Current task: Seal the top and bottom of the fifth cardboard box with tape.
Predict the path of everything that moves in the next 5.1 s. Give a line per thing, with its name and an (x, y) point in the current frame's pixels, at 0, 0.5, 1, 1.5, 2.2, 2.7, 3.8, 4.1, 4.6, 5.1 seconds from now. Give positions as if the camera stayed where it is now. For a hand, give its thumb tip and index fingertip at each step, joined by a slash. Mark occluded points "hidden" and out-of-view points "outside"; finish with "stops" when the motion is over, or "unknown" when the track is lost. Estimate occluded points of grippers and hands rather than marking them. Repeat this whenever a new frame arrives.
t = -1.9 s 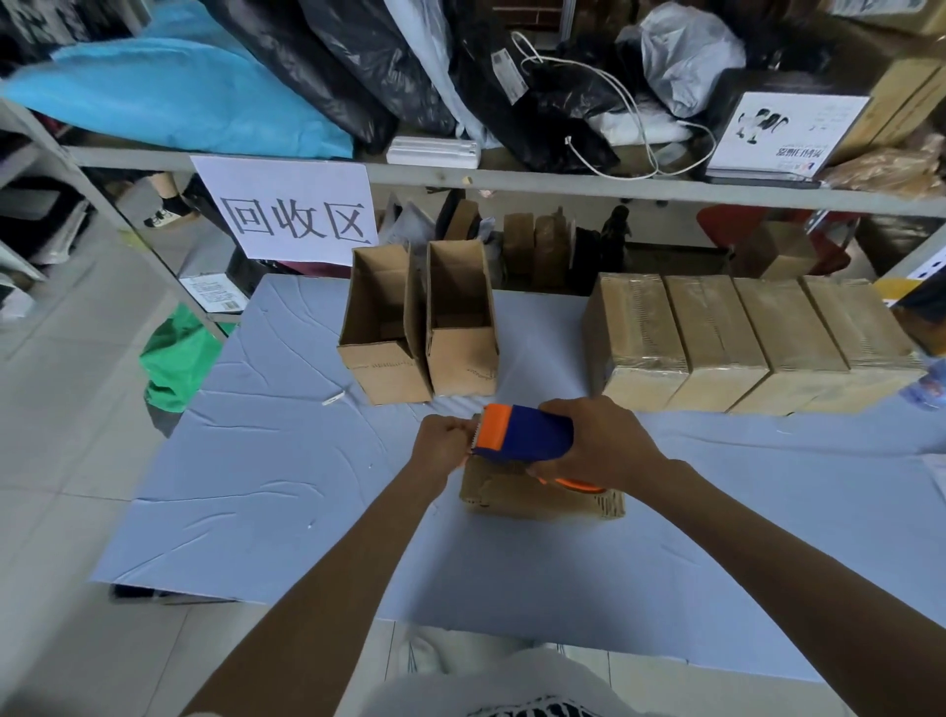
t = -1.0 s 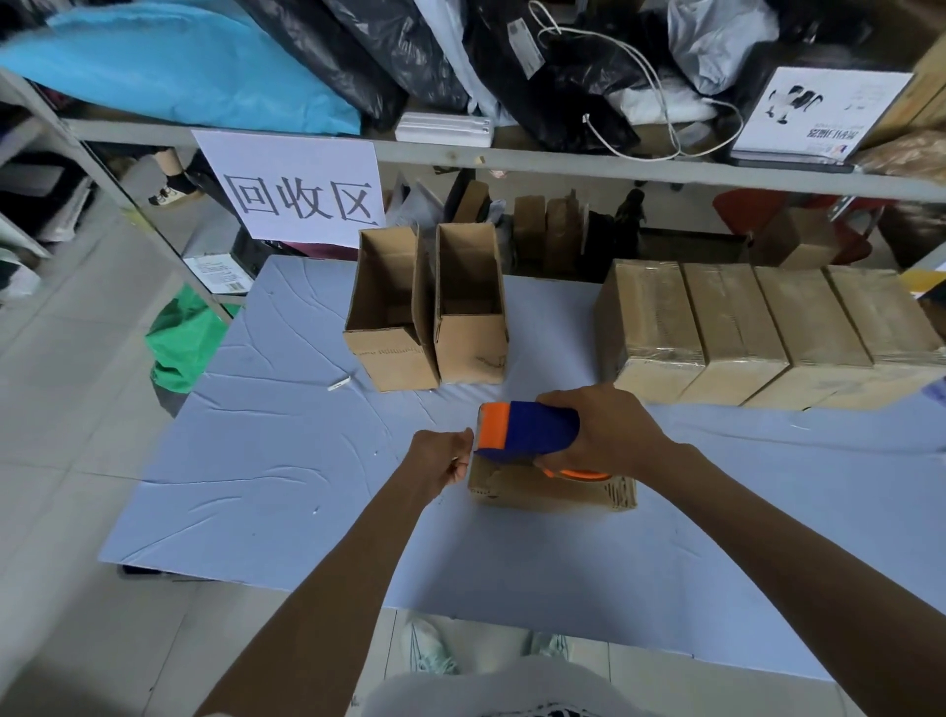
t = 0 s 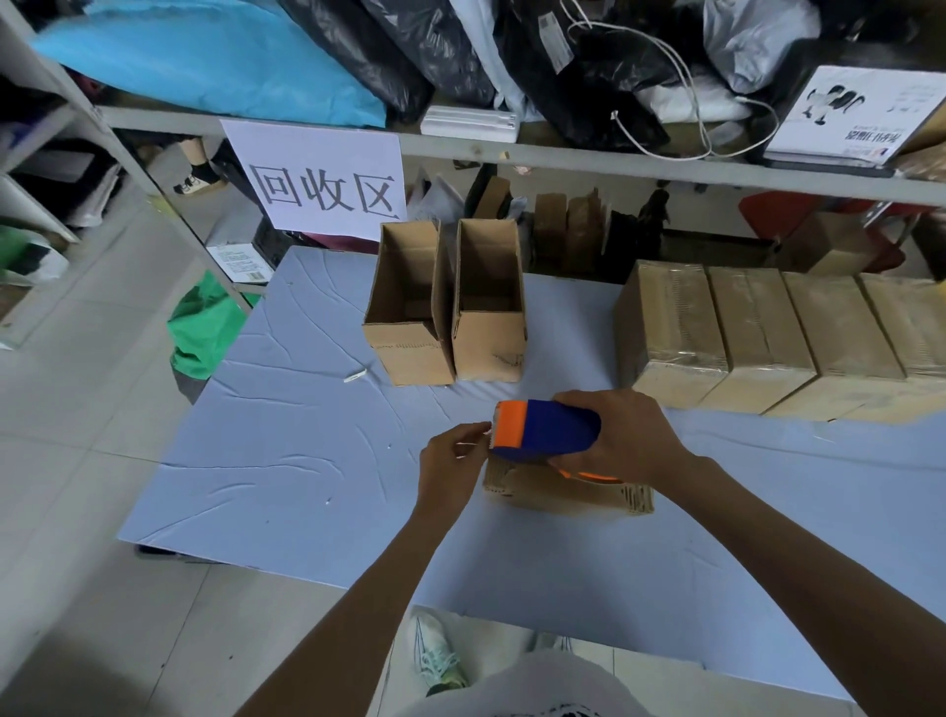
closed brown cardboard box: (568, 473) (568, 473) (577, 461) (572, 460) (510, 447) (506, 445) (516, 447) (512, 446) (514, 444) (520, 431)
orange and blue tape dispenser: (562, 435) (562, 439) (621, 441) (611, 435) (526, 430) (576, 426) (623, 437) (625, 438) (675, 448) (666, 454)
left hand: (483, 437)/(489, 425) (491, 431)/(491, 421) (500, 424)/(498, 419) (500, 424)/(501, 420) (442, 414)/(432, 419) (440, 412)/(435, 418) (476, 426)/(491, 419) (554, 438)/(557, 424) (559, 446)/(557, 428) (575, 443)/(598, 429)
right hand: (544, 459)/(545, 398) (533, 448)/(541, 391) (596, 460)/(596, 395) (579, 445)/(587, 389) (513, 449)/(523, 400) (572, 448)/(559, 397) (619, 464)/(606, 415) (612, 466)/(602, 409) (667, 480)/(654, 429) (658, 491)/(644, 435)

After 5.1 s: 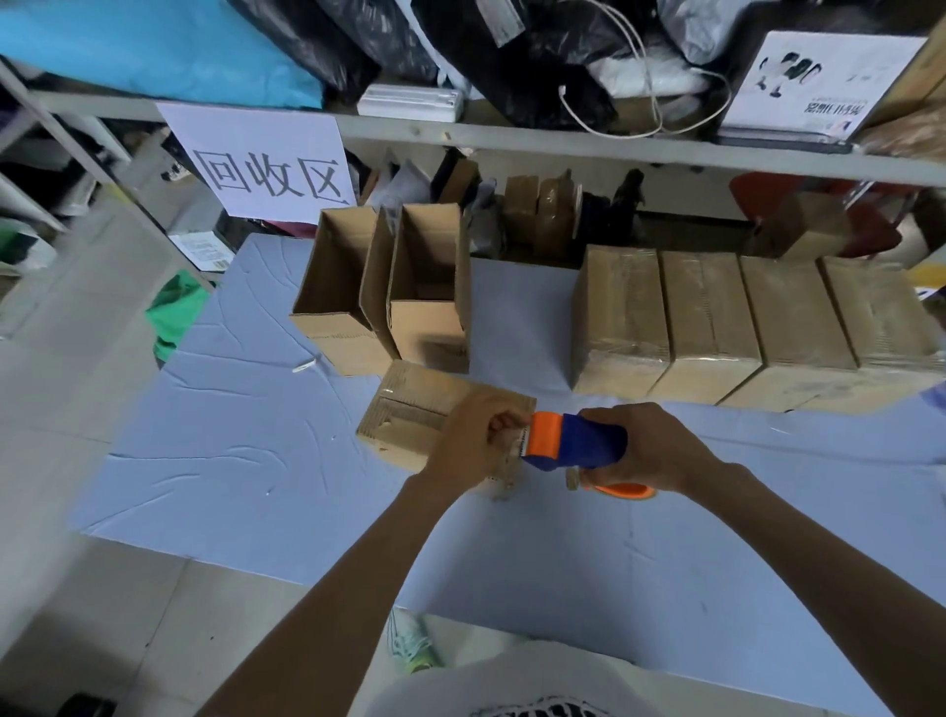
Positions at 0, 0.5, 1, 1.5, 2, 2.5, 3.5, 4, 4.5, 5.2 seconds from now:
orange and blue tape dispenser: (590, 448) (613, 453) (564, 440) (610, 455) (563, 446) (559, 450) (570, 448) (604, 406) (613, 439) (613, 448)
left hand: (501, 437)/(523, 423) (510, 436)/(517, 425) (512, 435)/(516, 422) (519, 436)/(516, 424) (515, 443)/(514, 421) (520, 443)/(518, 426) (504, 437)/(493, 416) (506, 426)/(492, 410) (504, 418)/(491, 409) (499, 422)/(490, 409)
right hand: (577, 487)/(571, 428) (601, 489)/(593, 436) (561, 467)/(567, 426) (570, 475)/(588, 430) (544, 468)/(564, 425) (545, 462)/(567, 422) (548, 467)/(576, 425) (580, 418)/(601, 386) (576, 449)/(585, 420) (524, 429)/(533, 421)

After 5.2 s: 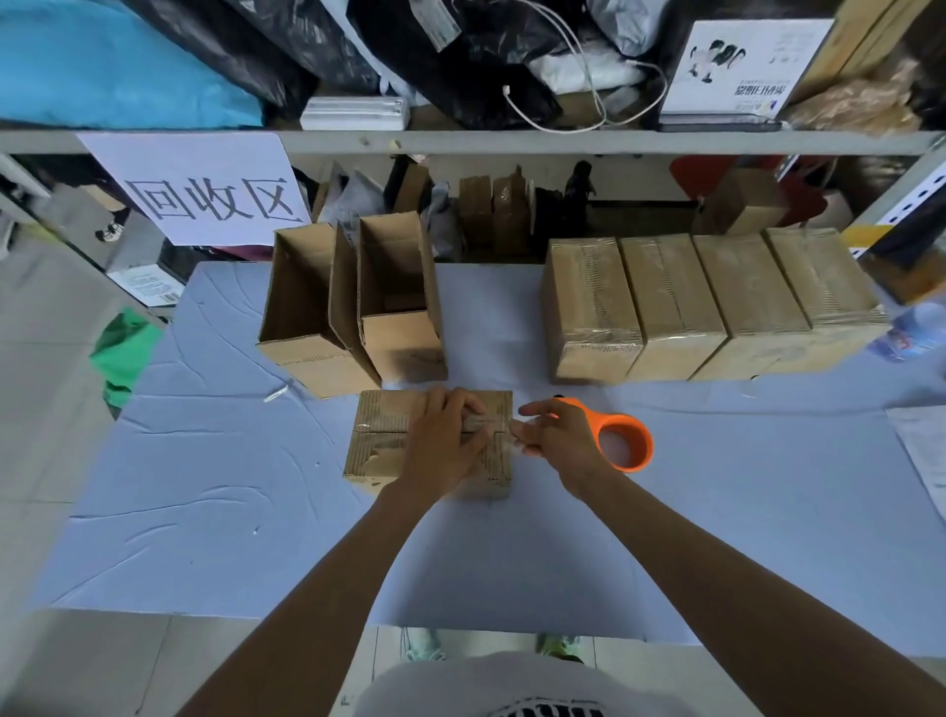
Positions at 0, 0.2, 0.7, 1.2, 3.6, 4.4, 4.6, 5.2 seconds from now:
closed brown cardboard box: (430, 442) (430, 444) (428, 443) (425, 443) (448, 473) (421, 483) stops
orange and blue tape dispenser: (603, 435) (603, 435) (603, 435) (603, 435) (598, 428) (566, 402) (557, 394) (531, 389)
left hand: (488, 426)/(477, 414) (489, 428)/(476, 417) (488, 418)/(476, 409) (444, 438)/(472, 409) (497, 462)/(436, 402) (509, 416)/(525, 370) (499, 407)/(511, 384) (468, 378)/(474, 373)
right hand: (513, 429)/(521, 419) (506, 431)/(532, 438) (488, 416)/(520, 443) (488, 420)/(506, 429) (573, 461)/(615, 430) unknown

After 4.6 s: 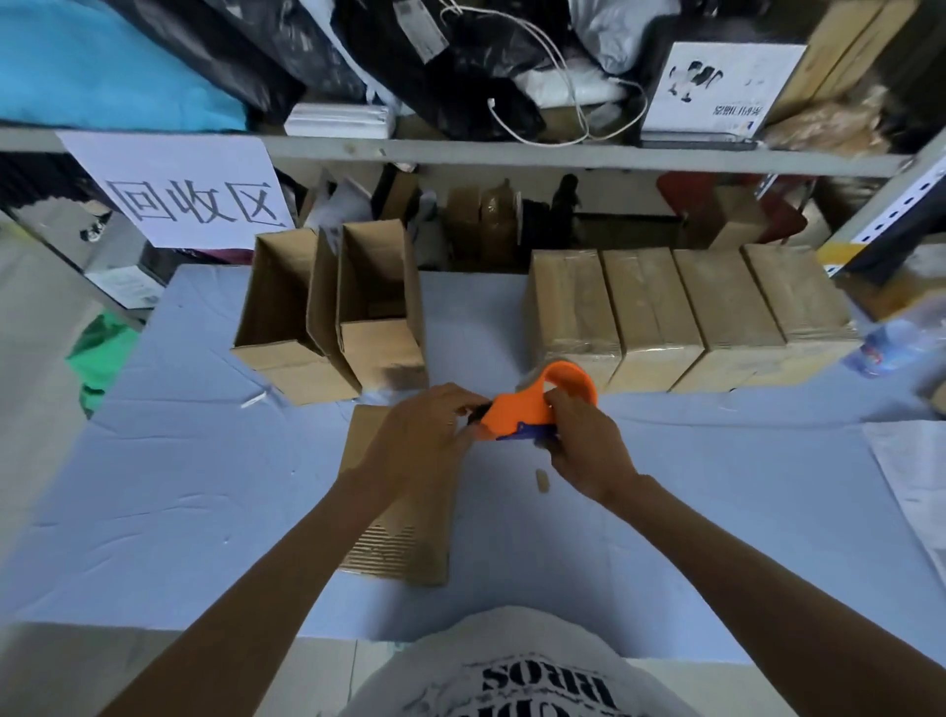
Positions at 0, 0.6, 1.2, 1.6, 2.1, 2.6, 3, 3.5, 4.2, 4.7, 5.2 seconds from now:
closed brown cardboard box: (399, 494) (399, 494) (399, 494) (399, 494) (399, 494) (399, 494) (399, 494) (399, 486) (407, 498) (421, 503) (375, 495)
orange and blue tape dispenser: (534, 405) (507, 399) (496, 384) (489, 386) (556, 397) (552, 399) (547, 402) (545, 405) (550, 422) (505, 408) (436, 401)
left hand: (474, 418)/(488, 394) (446, 387)/(453, 382) (439, 378)/(444, 373) (426, 380)/(435, 387) (436, 392)/(433, 405) (435, 390)/(429, 393) (432, 397)/(436, 395) (429, 398)/(434, 394) (463, 424)/(408, 404) (420, 418)/(398, 400) (443, 452)/(375, 392)
right hand: (543, 447)/(542, 403) (508, 434)/(517, 388) (496, 421)/(503, 368) (487, 421)/(494, 369) (545, 426)/(549, 381) (540, 428)/(546, 384) (535, 430)/(541, 384) (536, 435)/(543, 392) (539, 453)/(544, 409) (485, 433)/(502, 385) (410, 410)/(443, 377)

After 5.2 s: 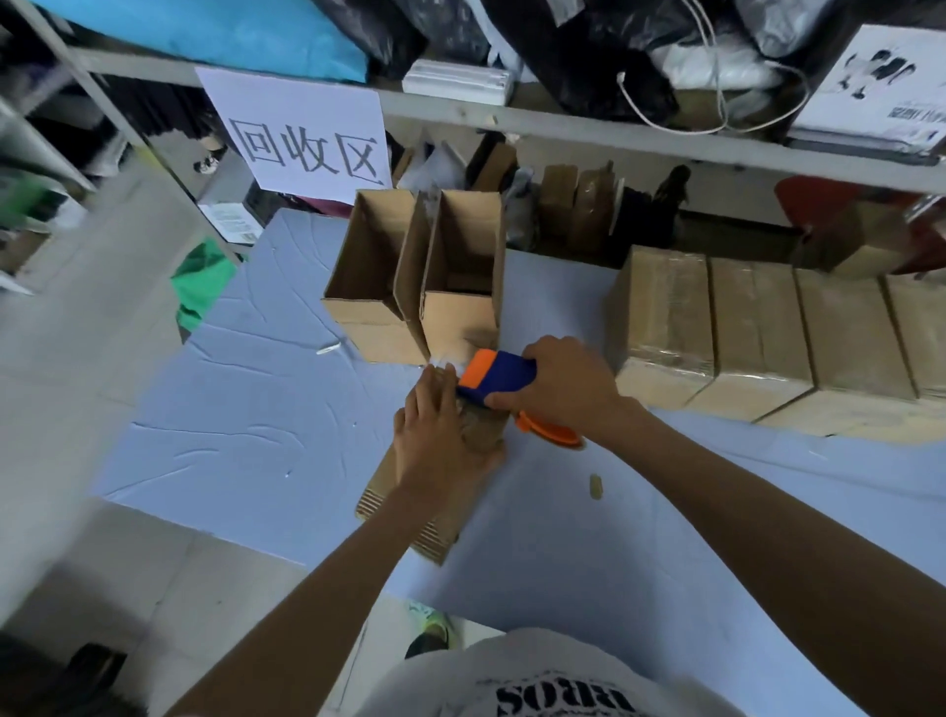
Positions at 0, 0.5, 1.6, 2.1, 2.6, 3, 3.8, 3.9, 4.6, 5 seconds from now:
closed brown cardboard box: (433, 466) (432, 463) (437, 463) (436, 465) (506, 447) (520, 417) stops
orange and blue tape dispenser: (514, 389) (583, 427) (609, 409) (631, 451) (643, 457) stops
left hand: (505, 438)/(448, 365) (500, 445)/(454, 362) (504, 435)/(457, 365) (508, 432)/(458, 366) (531, 373)/(469, 341) (497, 381)/(473, 357) (506, 370)/(497, 348) (503, 364)/(494, 356) (486, 353)/(480, 364) (486, 371)/(475, 333)
right hand: (482, 391)/(519, 363) (556, 439)/(584, 418) (607, 436)/(620, 391) (629, 488)/(626, 449) (555, 382)/(564, 368) (563, 398)/(572, 374) (559, 385)/(565, 348) (548, 394)/(561, 351) (559, 357)/(565, 373) (558, 387)/(592, 354)

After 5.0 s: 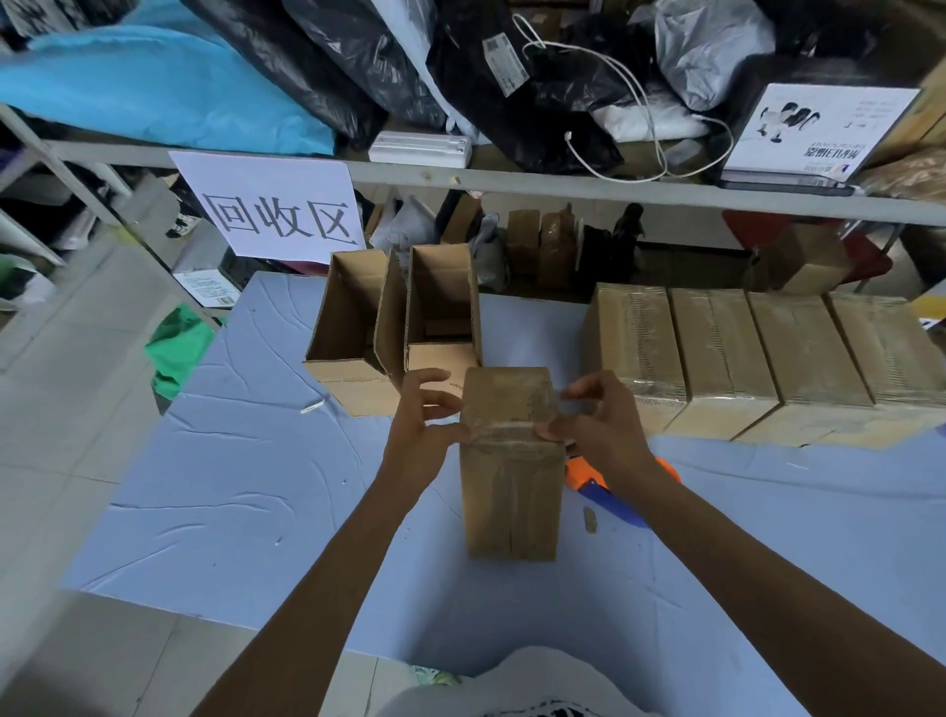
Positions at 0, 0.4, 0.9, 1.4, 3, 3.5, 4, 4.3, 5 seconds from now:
closed brown cardboard box: (511, 463) (508, 460) (513, 455) (508, 472) (498, 503) (489, 490) (480, 501) (470, 511) (457, 530)
orange and blue tape dispenser: (616, 486) (616, 486) (616, 486) (616, 486) (616, 486) (616, 486) (616, 486) (625, 481) (598, 441)
left hand: (471, 419)/(456, 384) (482, 415)/(470, 390) (477, 404)/(469, 388) (468, 394)/(464, 387) (493, 392)/(470, 362) unknown
right hand: (541, 428)/(569, 393) (513, 418)/(544, 406) (538, 404)/(543, 399) (513, 457)/(509, 396) (520, 487)/(527, 448) (520, 470)/(534, 497) (538, 534)/(525, 511) (608, 507)/(608, 488) (616, 475)/(610, 456)

